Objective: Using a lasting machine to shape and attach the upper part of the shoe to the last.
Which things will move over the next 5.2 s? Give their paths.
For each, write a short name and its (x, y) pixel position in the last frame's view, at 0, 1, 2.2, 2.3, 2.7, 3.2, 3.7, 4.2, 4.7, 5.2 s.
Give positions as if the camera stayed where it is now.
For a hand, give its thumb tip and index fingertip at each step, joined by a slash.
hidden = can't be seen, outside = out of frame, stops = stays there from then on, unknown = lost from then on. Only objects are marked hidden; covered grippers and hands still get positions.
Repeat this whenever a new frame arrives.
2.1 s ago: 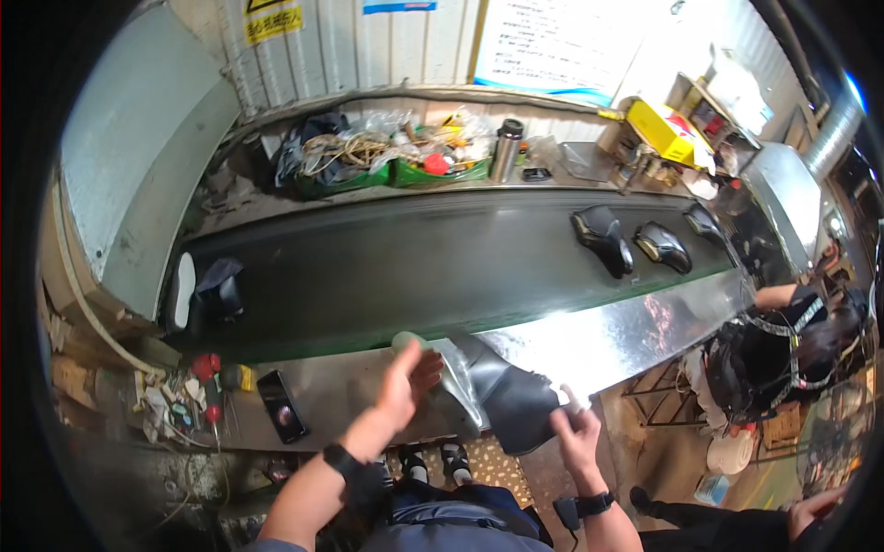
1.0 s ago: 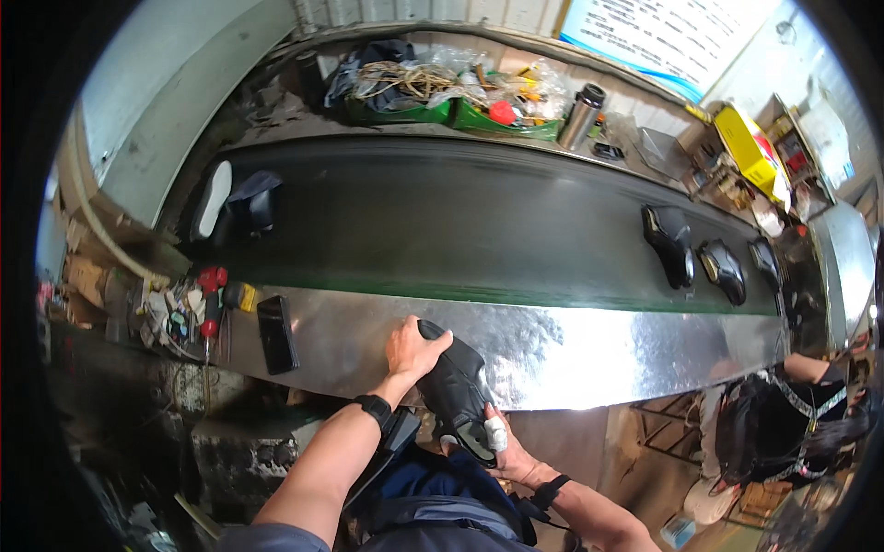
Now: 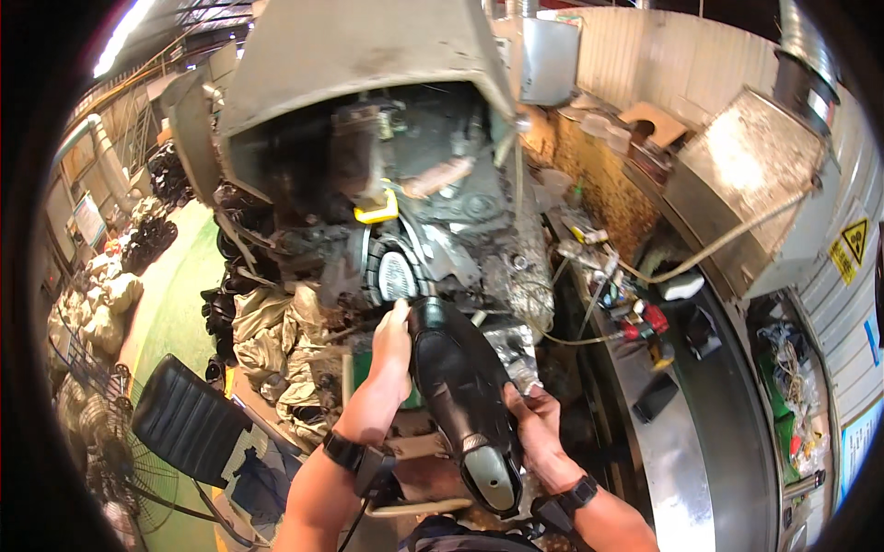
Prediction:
black leather shoe upper: (459, 379) (400, 300) (403, 303) (402, 302) (402, 302) (402, 302) hidden hidden hidden hidden
green shoe last: (489, 472) (399, 341) (401, 358) (400, 355) (400, 355) (400, 355) hidden hidden hidden hidden
left hand: (405, 302)/(426, 310) (375, 318)/(397, 325) (374, 317)/(396, 325) (363, 331)/(372, 338) (348, 408)/(337, 398) (392, 338)/(378, 308) (562, 412)/(563, 365) (652, 542)/(682, 515) outside/(657, 538) (519, 498)/(535, 462)
right hand: (507, 391)/(504, 389) (435, 316)/(431, 320) (442, 312)/(438, 316) (458, 325)/(456, 333) (569, 373)/(568, 376) (608, 517)/(603, 515) outside outside outside outside

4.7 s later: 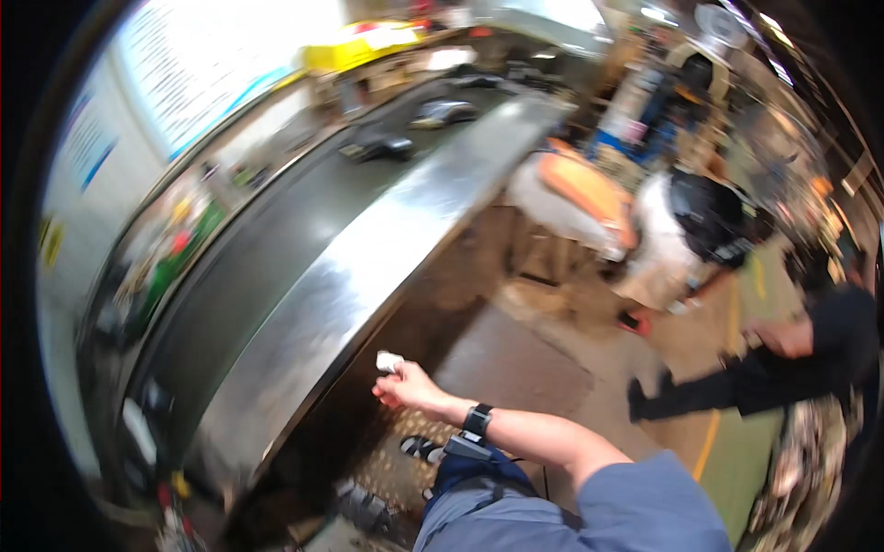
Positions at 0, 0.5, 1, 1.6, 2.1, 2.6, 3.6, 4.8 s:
black leather shoe upper: hidden hidden hidden hidden hidden (225, 505) (279, 223) (279, 223)
green shoe last: hidden hidden hidden hidden hidden (243, 499) (263, 228) (263, 228)
left hand: (309, 494)/(270, 480) outside outside (303, 540)/(275, 529) outside (250, 546)/(254, 534) (204, 421)/(197, 405) (178, 425)/(176, 417)
right hand: (377, 381)/(378, 375) outside outside (375, 473)/(380, 466) (281, 469)/(283, 460) (232, 425)/(232, 423) (256, 317)/(258, 315) (191, 516)/(193, 489)

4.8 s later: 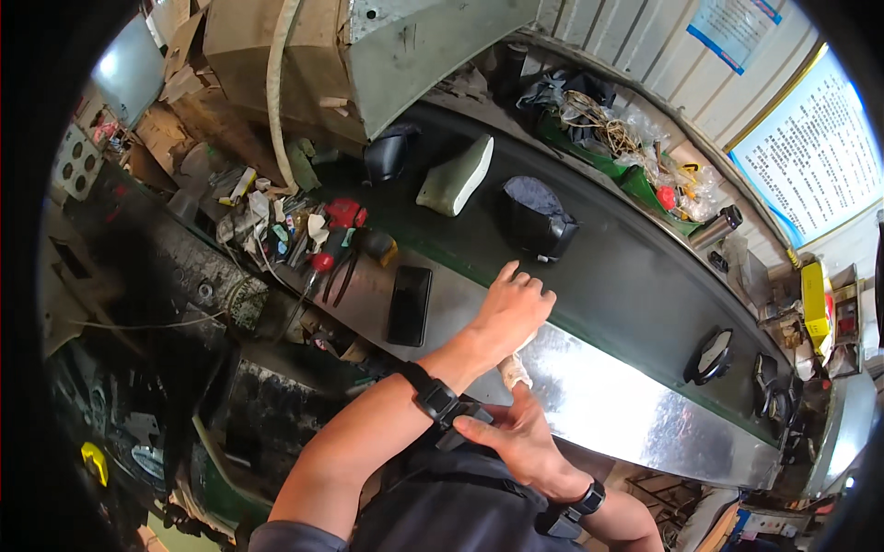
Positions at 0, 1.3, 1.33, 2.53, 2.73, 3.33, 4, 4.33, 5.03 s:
black leather shoe upper: (536, 218) (562, 221) (559, 224) (611, 399) (613, 390) (544, 375) (520, 390) (474, 427) (183, 499)
green shoe last: (456, 178) (456, 178) (456, 178) (546, 325) (548, 370) (542, 429) (539, 445) (509, 497) (245, 537)
left hand: (536, 307)/(543, 298) (447, 293)/(442, 291) (452, 290)/(447, 287) (517, 372)/(540, 367) (533, 441)/(547, 439) (541, 307)/(529, 303) (524, 339)/(499, 329) (470, 363)/(448, 357) (184, 522)/(185, 506)
right hand: (462, 421)/(483, 383) (593, 249)/(589, 247) (597, 248)/(594, 246) (625, 447)/(608, 433) (639, 437)/(624, 423) (519, 440)/(588, 419) (522, 456)/(554, 420) (508, 420)/(514, 407) (196, 497)/(196, 496)

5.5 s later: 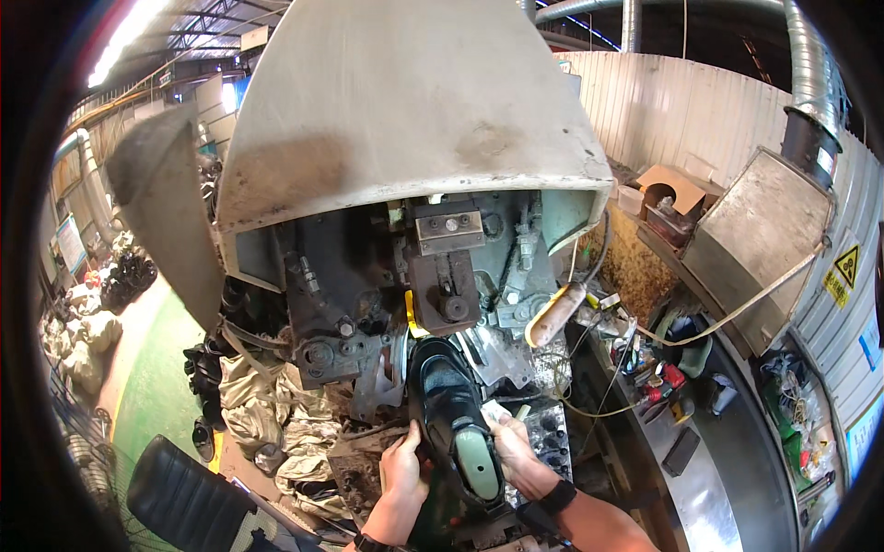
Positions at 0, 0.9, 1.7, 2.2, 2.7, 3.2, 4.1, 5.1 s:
green shoe last: (477, 462) (482, 485) (481, 470) stops
left hand: (413, 421)/(424, 427) (419, 425)/(437, 425) outside outside unknown
right hand: (482, 410)/(478, 409) (485, 412)/(479, 410) (517, 544)/(502, 523) (605, 541)/(604, 540) (695, 522)/(693, 523) (715, 524)/(709, 524) (701, 462)/(666, 468) (681, 498)/(678, 503)

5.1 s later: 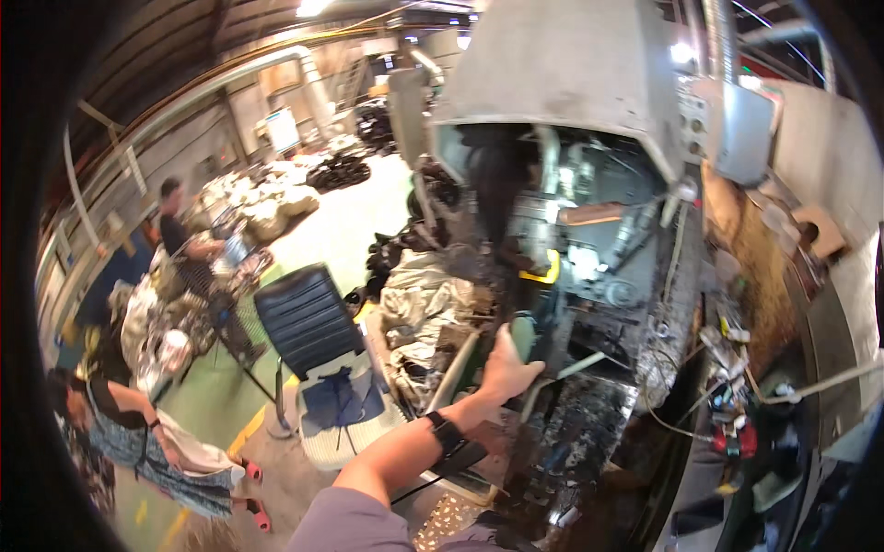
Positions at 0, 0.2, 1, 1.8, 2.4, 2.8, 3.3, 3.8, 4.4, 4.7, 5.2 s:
black leather shoe upper: (532, 304) (530, 299) outside hidden hidden hidden hidden hidden hidden hidden hidden
green shoe last: (521, 337) (518, 334) outside hidden hidden hidden hidden hidden hidden hidden hidden
black leather shoe upper: (764, 514) (764, 514) (764, 514) (764, 514) outside outside outside outside stops
left hand: (540, 364)/(502, 325) (540, 360)/(502, 319) (618, 539)/outside (606, 531)/(614, 523) (682, 520)/(715, 488) (688, 510)/(713, 482) (688, 510)/(712, 478) (708, 471)/(703, 462) (707, 483)/(706, 469) (681, 514)/(709, 478) outside/(742, 524)
right hand: outside (664, 545)/(667, 536) outside outside outside outside outside outside outside outside outside

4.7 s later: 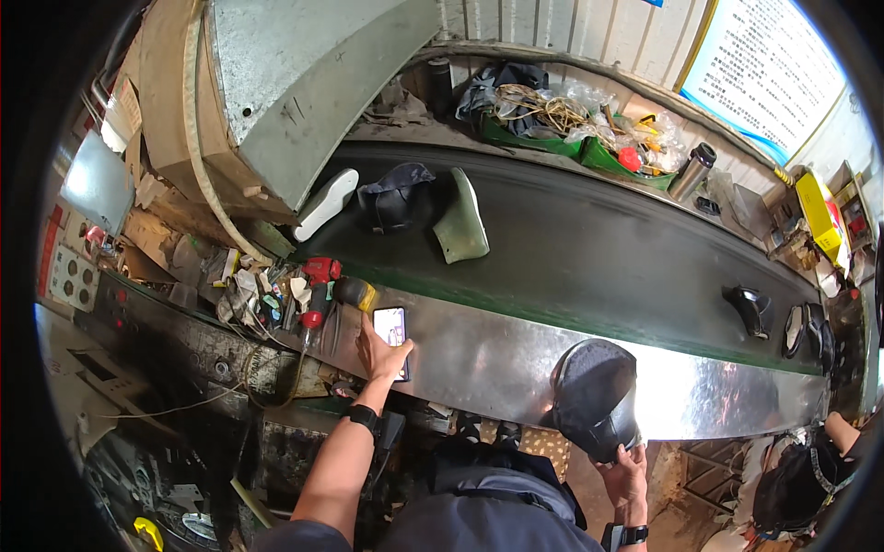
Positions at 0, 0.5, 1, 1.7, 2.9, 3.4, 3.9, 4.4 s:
black leather shoe upper: (597, 399) (597, 400) (602, 402) (612, 407) (549, 394) (448, 487) outside outside
green shoe last: (461, 221) (461, 221) (474, 227) (555, 383) (562, 450) (511, 531) outside outside
left hand: (409, 344)/(367, 313) (480, 293)/(435, 255) (481, 275)/(458, 231) (561, 377)/(561, 386) (540, 349)/(512, 342) (420, 408)/(408, 410) outside/(225, 548) outside
right hand: (621, 449)/(630, 426) (626, 465)/(634, 449) (637, 457)/(633, 447) (634, 441)/(643, 434) (544, 467)/(569, 427) (495, 446)/(512, 418) (284, 550)/(291, 551) (231, 550)/(230, 547)

